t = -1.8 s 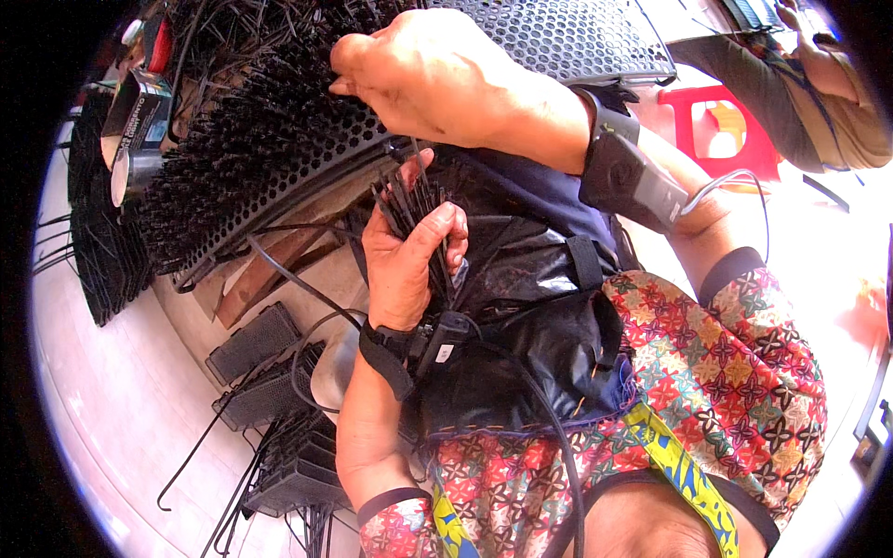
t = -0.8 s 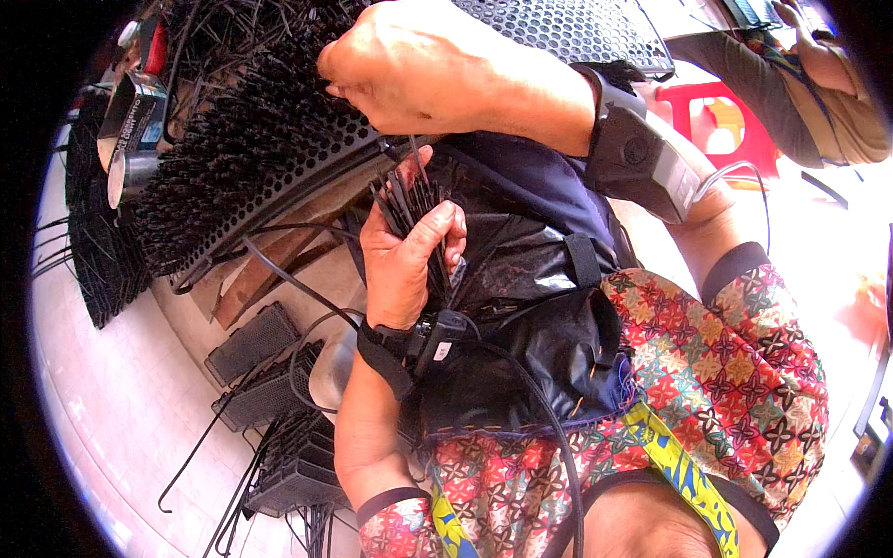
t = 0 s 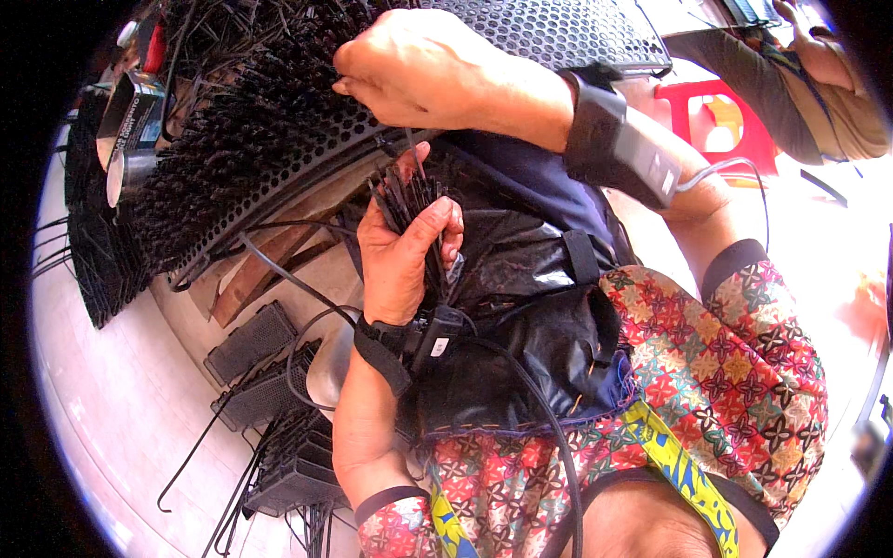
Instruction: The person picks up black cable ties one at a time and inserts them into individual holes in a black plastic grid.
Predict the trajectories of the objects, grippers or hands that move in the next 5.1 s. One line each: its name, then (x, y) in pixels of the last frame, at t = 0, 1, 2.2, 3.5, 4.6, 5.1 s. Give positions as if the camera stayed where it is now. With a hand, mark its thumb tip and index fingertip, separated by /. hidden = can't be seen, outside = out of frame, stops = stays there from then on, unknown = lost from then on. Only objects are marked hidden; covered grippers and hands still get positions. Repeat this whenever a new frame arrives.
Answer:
large bundle of black cable ties: (416, 219) (412, 219) (380, 171) (407, 225) (369, 220) (381, 223)
small bunch of black cable ties: hidden hidden hidden (437, 179) (417, 88) (387, 36)
left hand: (448, 200)/(424, 149) (439, 194)/(428, 153) (403, 124)/(370, 107) (438, 217)/(438, 197) (384, 196)/(391, 191) (398, 198)/(402, 195)
right hand: (367, 90)/(371, 77) outside (426, 94)/(388, 128) (421, 187)/(416, 173) (434, 49)/(432, 37) (387, 17)/(393, 0)

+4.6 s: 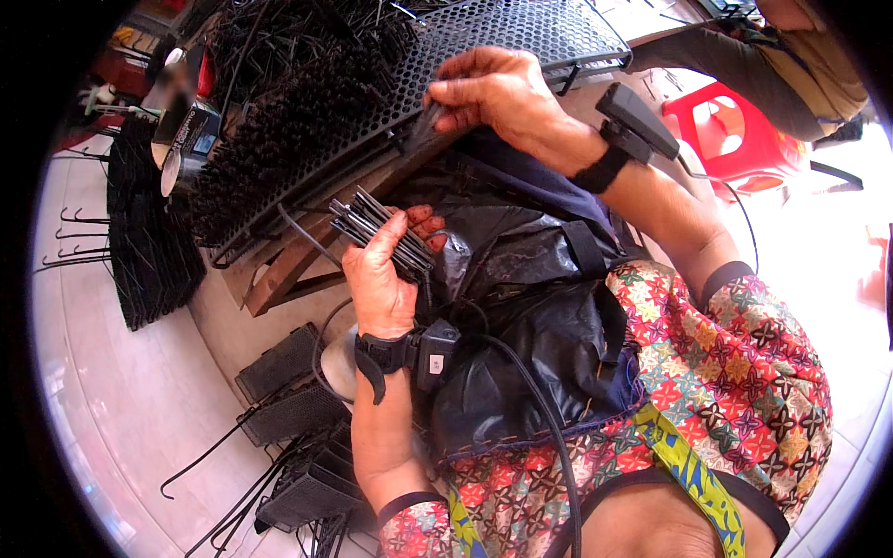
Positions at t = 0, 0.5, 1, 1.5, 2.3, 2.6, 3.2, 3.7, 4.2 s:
large bundle of black cable ties: (384, 234) (394, 237) (399, 236) (400, 234) (412, 225) stops
small bunch of black cable ties: (426, 120) (398, 75) (400, 93) (381, 91) (334, 83) (354, 87) (356, 79) (384, 75) (390, 84)
left hand: (397, 213)/(405, 210) (409, 216)/(414, 214) (414, 216)/(421, 214) (417, 220)/(420, 214) (422, 213)/(429, 201) (423, 215)/(430, 196) stops
right hand: (437, 85)/(437, 76) (397, 59)/(401, 45) (415, 92)/(406, 76) (387, 97)/(382, 83) (340, 88)/(332, 76) (360, 82)/(344, 77) (363, 70)/(364, 66) (391, 73)/(374, 62) (391, 89)/(385, 68)

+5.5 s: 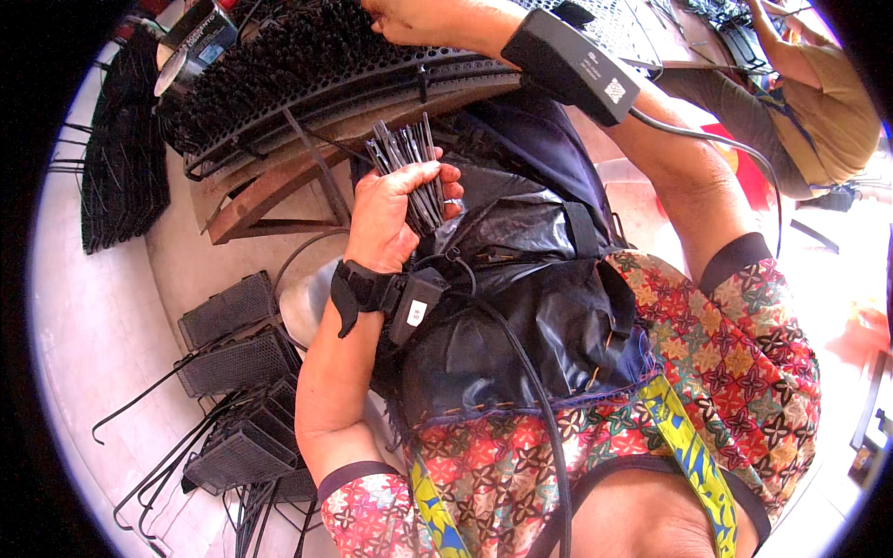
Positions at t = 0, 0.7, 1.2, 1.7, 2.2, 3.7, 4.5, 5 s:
large bundle of black cable ties: (413, 174) (435, 176) (458, 131) (468, 156) (464, 158) (452, 150) (443, 135) (439, 140)
small bunch of black cable ties: hidden hidden (505, 112) (523, 12) outside outside hidden hidden
left hand: (430, 163)/(439, 152) (469, 171)/(475, 162) (491, 125)/(493, 120) (497, 145)/(502, 150) (490, 150)/(498, 153) (474, 141)/(487, 142) (486, 126)/(490, 127) (476, 127)/(484, 127)
right hand: (382, 16)/(395, 10) (453, 138)/(445, 140) (501, 98)/(501, 103) outside outside outside (460, 95)/(466, 90) (488, 79)/(487, 75)

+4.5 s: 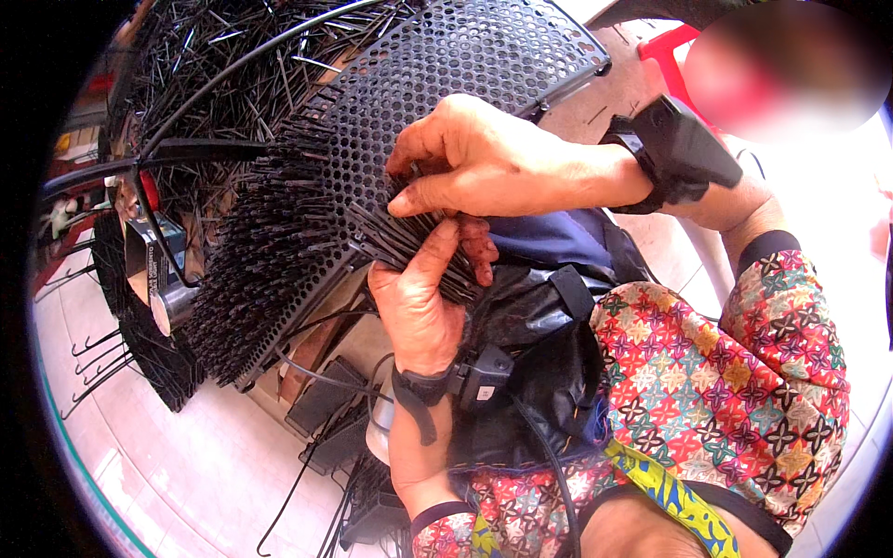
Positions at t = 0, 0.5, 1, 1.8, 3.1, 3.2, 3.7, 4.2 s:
large bundle of black cable ties: (414, 252) (415, 254) (415, 263) (434, 262) (428, 257) stops
small bunch of black cable ties: hidden (436, 181) (415, 79) (350, 63) (285, 101) hidden hidden hidden
left hand: (448, 219)/(452, 209) (439, 221)/(449, 205) (433, 233)/(444, 226) (453, 237)/(466, 231) (442, 236)/(456, 230) (438, 237)/(451, 228) (429, 234)/(444, 218) (445, 229)/(459, 213)
right hand: (402, 213)/(407, 185) (417, 180)/(414, 160) (409, 49)/(408, 50) (343, 57)/(334, 37) (291, 95)/(290, 85) (291, 97)/(289, 86) (314, 105)/(301, 89) (386, 200)/(407, 191)

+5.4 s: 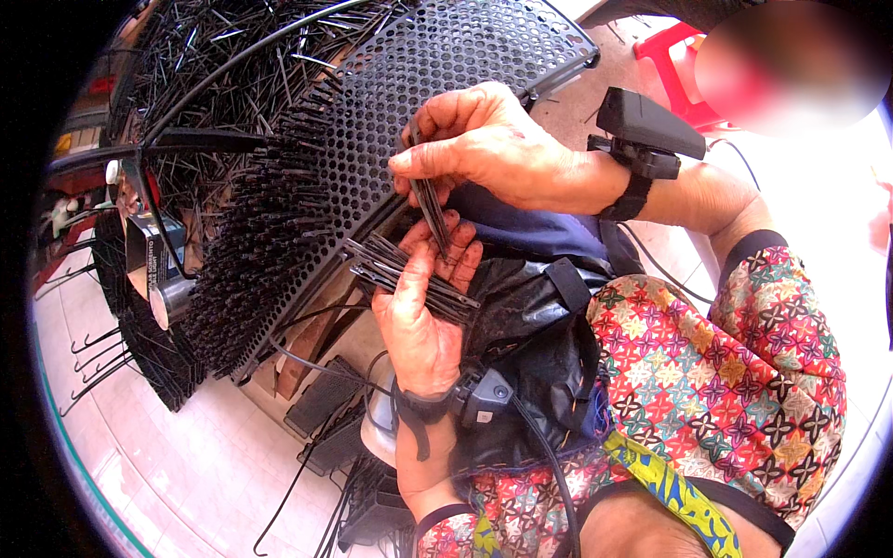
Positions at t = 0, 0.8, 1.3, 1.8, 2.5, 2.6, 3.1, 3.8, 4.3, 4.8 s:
large bundle of black cable ties: (412, 280) (415, 264) (434, 271) (432, 270) (430, 269) (428, 269) (422, 269) (410, 268) (404, 260) (424, 265)
small bunch of black cable ties: (427, 195) (408, 123) (368, 52) (354, 74) (334, 77) (323, 84) (313, 102) hidden hidden hidden
small bunch of black cable ties: hidden hidden hidden hidden hidden hidden hidden hidden (425, 144) (368, 39)
left hand: (422, 247)/(431, 218) (426, 232)/(436, 213) (449, 240)/(459, 224) unknown
right hand: (398, 162)/(406, 162) (391, 97)/(396, 91) (364, 27)/(368, 27) (345, 77)/(341, 58) (330, 93)/(331, 71) (325, 95)/(324, 73) (314, 94)/(308, 85) (397, 227)/(403, 194) (411, 110)/(413, 110) (359, 21)/(356, 8)

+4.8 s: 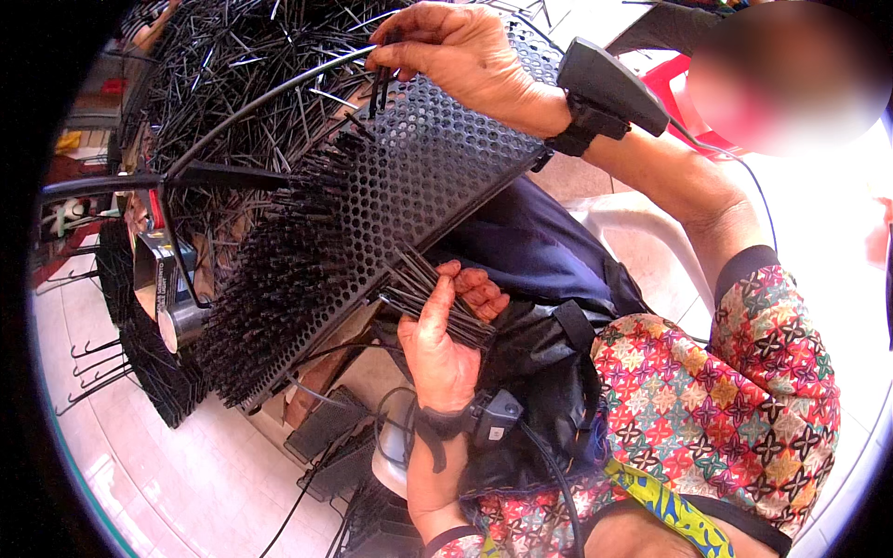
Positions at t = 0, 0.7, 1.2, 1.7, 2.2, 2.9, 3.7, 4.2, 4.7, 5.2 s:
small bunch of black cable ties: (382, 75) (351, 116) hidden hidden hidden hidden hidden hidden hidden hidden
small bunch of black cable ties: hidden hidden (435, 256) (439, 115) (393, 80) (380, 109) (355, 110) hidden hidden hidden
small bunch of black cable ties: hidden hidden hidden hidden hidden hidden hidden hidden (435, 258) (434, 146)
left hand: (442, 281)/(454, 266) (443, 279)/(459, 262) (464, 284)/(486, 267) (441, 271)/(454, 247) (443, 276)/(457, 254) unknown
right hand: (375, 57)/(372, 43) (365, 104)/(378, 97) (436, 272)/(448, 264) (432, 82)/(430, 82) (398, 59)/(394, 52) (374, 102)/(365, 89) (349, 100)/(345, 88) (377, 172)/(404, 137) (432, 254)/(433, 251) (436, 100)/(433, 104)

